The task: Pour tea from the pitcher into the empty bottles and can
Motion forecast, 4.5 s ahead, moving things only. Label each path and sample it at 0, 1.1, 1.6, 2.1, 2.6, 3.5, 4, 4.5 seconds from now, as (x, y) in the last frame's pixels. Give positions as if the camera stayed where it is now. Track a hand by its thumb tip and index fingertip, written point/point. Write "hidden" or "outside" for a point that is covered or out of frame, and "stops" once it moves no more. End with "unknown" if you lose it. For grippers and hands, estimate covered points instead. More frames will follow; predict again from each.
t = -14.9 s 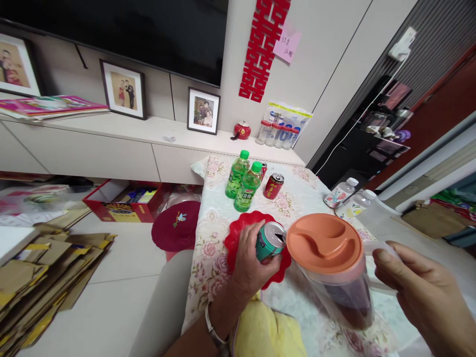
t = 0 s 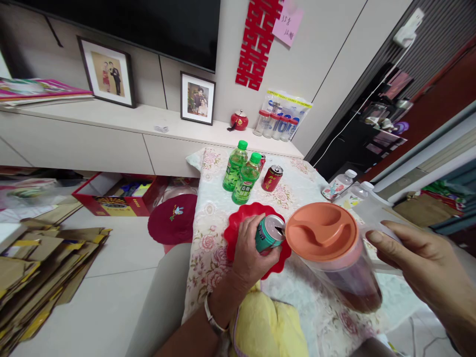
clear pitcher with orange lid: (332, 255) (334, 256) (332, 256) (331, 255) (348, 230) (331, 219) stops
yellow towel: (268, 325) (268, 325) (268, 325) (268, 325) (268, 325) (268, 325) (268, 325) (266, 315)

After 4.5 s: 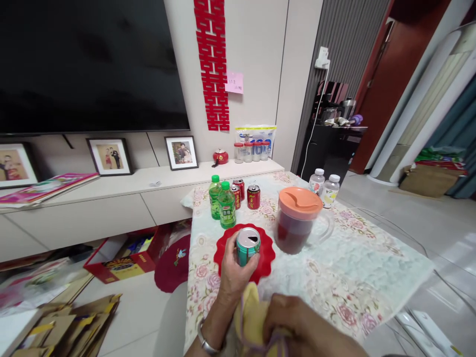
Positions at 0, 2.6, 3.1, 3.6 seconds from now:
green drink can: (247, 246) (260, 287) stops
yellow towel: (254, 322) hidden hidden (285, 283)
left hand: (254, 253)/(242, 232) (287, 298)/(255, 258) unknown

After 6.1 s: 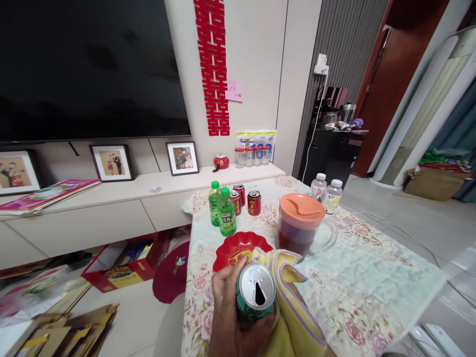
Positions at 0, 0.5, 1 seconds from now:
left hand: (265, 300)/(241, 261) (265, 299)/(239, 266) (275, 318)/(249, 275)

